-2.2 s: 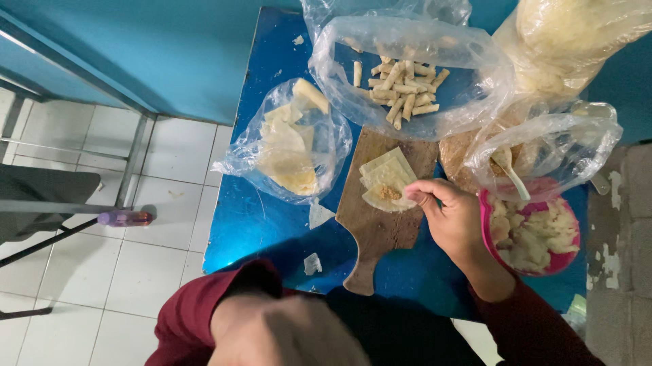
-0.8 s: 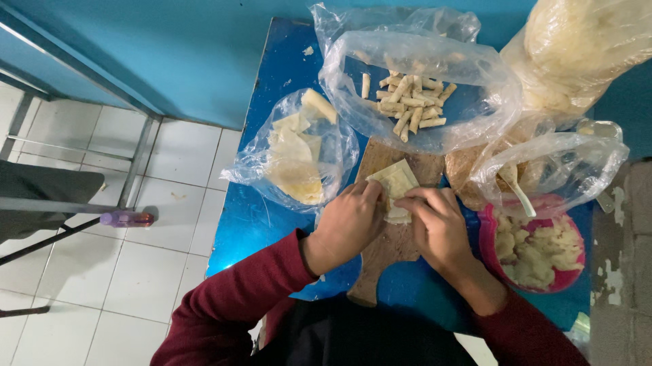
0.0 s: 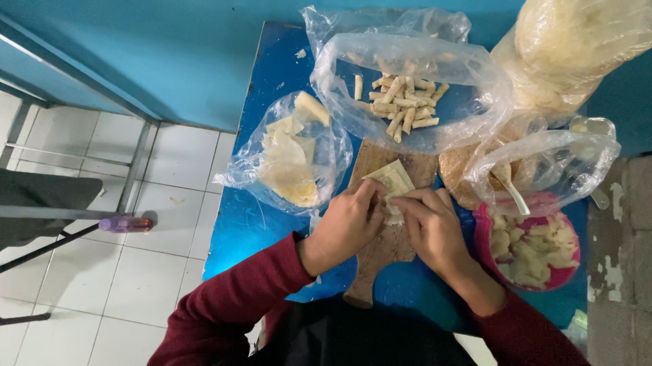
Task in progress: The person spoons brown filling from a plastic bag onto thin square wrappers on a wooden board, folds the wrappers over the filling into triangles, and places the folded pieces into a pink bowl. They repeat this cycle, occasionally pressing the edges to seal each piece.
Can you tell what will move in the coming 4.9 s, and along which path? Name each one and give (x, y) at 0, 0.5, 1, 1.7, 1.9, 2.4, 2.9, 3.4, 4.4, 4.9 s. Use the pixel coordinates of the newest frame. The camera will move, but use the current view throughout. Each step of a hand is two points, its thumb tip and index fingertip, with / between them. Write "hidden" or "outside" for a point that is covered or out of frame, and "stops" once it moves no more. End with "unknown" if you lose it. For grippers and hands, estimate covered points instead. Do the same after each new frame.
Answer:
left hand: (380, 208)/(381, 192) (379, 209)/(381, 191) (383, 208)/(384, 192) (386, 212)/(394, 193) (388, 212)/(394, 192) (388, 212)/(392, 198) (385, 220)/(392, 209) (388, 224)/(391, 206) (381, 209)/(385, 200) (379, 212)/(382, 202)
right hand: (408, 209)/(394, 198) (407, 210)/(394, 203) (410, 213)/(393, 205) (417, 211)/(423, 201) (415, 215)/(421, 206) (415, 211)/(416, 201) (414, 212)/(411, 194) (406, 219)/(401, 207) (407, 209)/(402, 202) (404, 207)/(402, 201)

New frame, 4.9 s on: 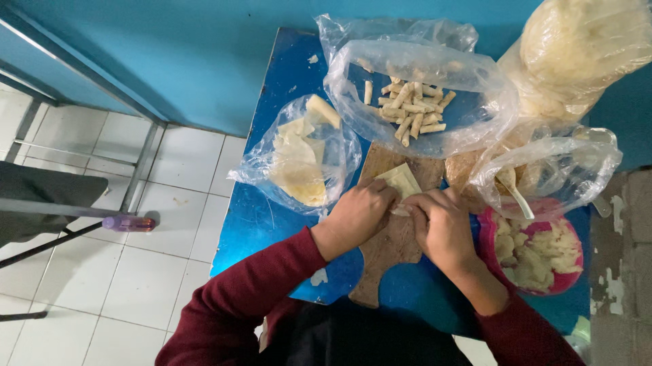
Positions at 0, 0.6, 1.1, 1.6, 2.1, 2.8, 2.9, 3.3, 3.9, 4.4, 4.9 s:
thin pastry wrapper: (400, 194) (403, 188) (404, 182) (403, 179) (402, 171) (421, 222) (415, 233) (420, 269) (415, 276) stops
left hand: (387, 213)/(389, 203) (391, 206)/(398, 193) (388, 205)/(397, 189) (389, 196)/(396, 184) (384, 193)/(395, 169) (419, 232)/(425, 219) (414, 240)/(414, 230) (418, 274)/(423, 264) (413, 281)/(425, 276) (416, 283)/(426, 281) (414, 275)/(422, 267)
right hand: (411, 208)/(410, 202) (412, 204)/(410, 196) (417, 196)/(412, 188) (415, 192)/(408, 182) (423, 190)/(407, 168) (436, 239)/(435, 227) (444, 255)/(447, 239) (492, 277)/(506, 263) (489, 275)/(503, 264) (486, 269)/(502, 262) (448, 294)/(433, 272)

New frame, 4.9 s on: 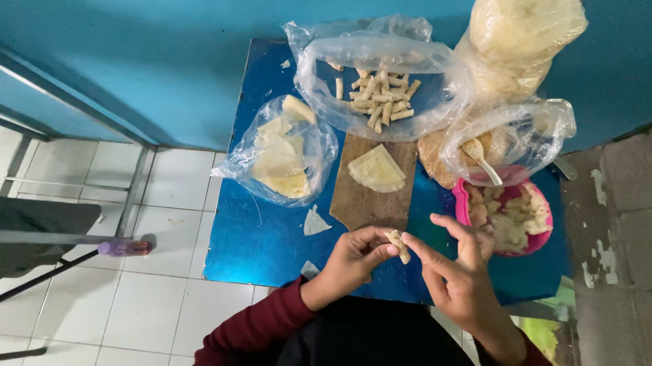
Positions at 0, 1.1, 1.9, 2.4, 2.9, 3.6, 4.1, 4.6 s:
white plastic spoon: (483, 163) (483, 163) (483, 163) (483, 163) (488, 153) (497, 145) (505, 151) (507, 157)
thin pastry wrapper: (398, 246) (395, 244) (387, 234) hidden hidden hidden hidden hidden
thin pastry wrapper: (377, 170) (377, 170) (377, 170) (377, 170) (384, 170) (387, 171) (387, 193) (381, 195)
left hand: (394, 248)/(402, 240) (390, 247)/(396, 235) (383, 239)/(385, 229) (368, 183)/(371, 160) (366, 167)/(363, 153) (376, 163)/(377, 151) (367, 193)/(370, 176) (356, 211)/(362, 189)
right hand: (426, 260)/(408, 239) (417, 258)/(386, 250) (434, 249)/(401, 243) (470, 214)/(461, 201) (491, 162)/(496, 148) (506, 141)/(507, 137) (524, 153)/(521, 148) (531, 155)/(525, 149)

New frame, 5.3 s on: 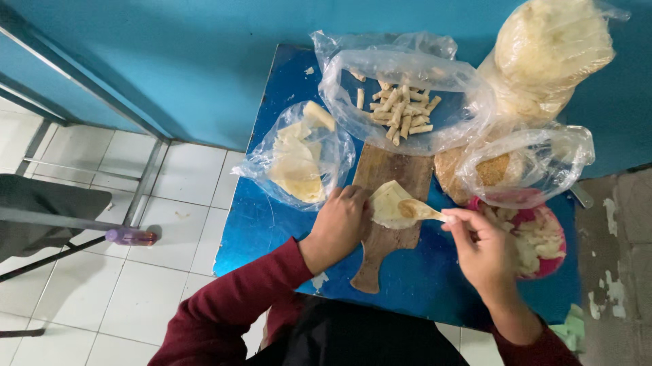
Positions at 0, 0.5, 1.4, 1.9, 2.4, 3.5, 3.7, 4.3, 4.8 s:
white plastic spoon: (426, 212) (401, 214) (506, 177) stops
thin pastry wrapper: (391, 205) (394, 205) (394, 204) (397, 203) (395, 201) (394, 193) (392, 196) (391, 195) (391, 190)
left hand: (369, 212)/(367, 206) (367, 220)/(365, 209) (375, 208)/(374, 199) (385, 214)/(392, 196) (385, 215)/(390, 199) (387, 206)/(384, 200) (380, 209)/(382, 200) (381, 201)/(381, 196) (384, 199)/(386, 190)
right hand: (452, 219)/(449, 211) (432, 235)/(421, 222) (415, 215)/(422, 207) (405, 223)/(414, 210) (400, 215)/(408, 204) (400, 211)/(406, 204) (401, 210)/(393, 204) (397, 206)/(402, 199) (405, 202)/(394, 195)

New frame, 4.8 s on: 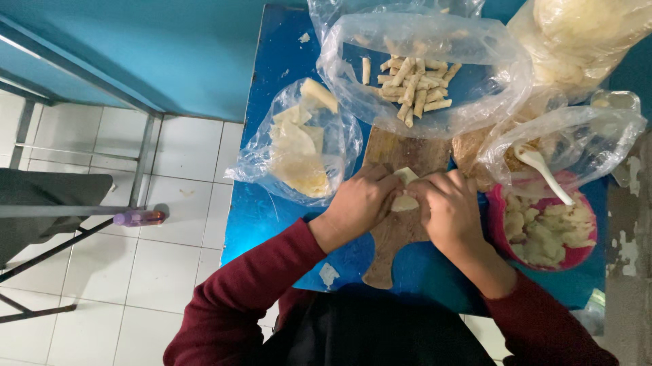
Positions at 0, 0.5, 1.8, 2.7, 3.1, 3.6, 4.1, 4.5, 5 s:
white plastic spoon: (545, 173) (545, 173) (545, 173) (553, 163) (547, 158) (556, 162) (565, 166) (563, 171) (564, 190)
triangular white wrapper scrap: hidden hidden hidden hidden hidden (338, 234) (332, 226) (342, 231) (330, 248)
small white wrapper scrap: (328, 274) (328, 274) (328, 274) (328, 274) (328, 274) (328, 274) (346, 256) hidden hidden
left hand: (397, 194)/(399, 184) (393, 190)/(394, 182) (385, 192)/(405, 174) (379, 201)/(402, 178) (380, 203)/(403, 177) (332, 240)/(337, 232) (333, 258)/(333, 255) (340, 236)/(339, 224) (330, 241)/(328, 241)
right hand: (420, 195)/(409, 188) (411, 186)/(410, 179) (495, 188)/(500, 171) (568, 181)/(566, 169) (567, 162)/(561, 159) unknown

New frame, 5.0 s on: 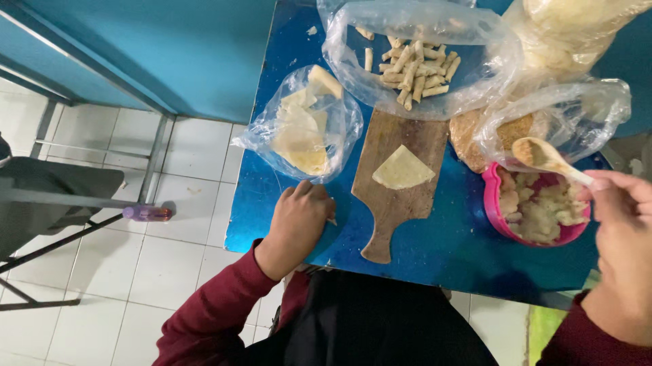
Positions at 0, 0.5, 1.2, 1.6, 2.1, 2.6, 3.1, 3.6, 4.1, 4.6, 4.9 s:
white plastic spoon: (555, 164) (427, 171) (426, 167) (446, 164) (556, 138) (543, 135) stops
left hand: (332, 215)/(329, 214) (374, 182)/(376, 165) (389, 171)/(387, 160) (383, 170)/(384, 155) (378, 172)/(380, 152) (377, 174)/(380, 155) (376, 171)/(378, 155) stops
right hand: (597, 182)/(589, 179) (457, 175)/(452, 167) (462, 177)/(453, 170) (479, 172)/(476, 165) (591, 159)/(589, 145) (511, 246)/(521, 229) (484, 241)/(484, 215) (432, 178)/(399, 155) (430, 175)/(394, 159) (434, 170)/(401, 154) (436, 176)/(408, 162)

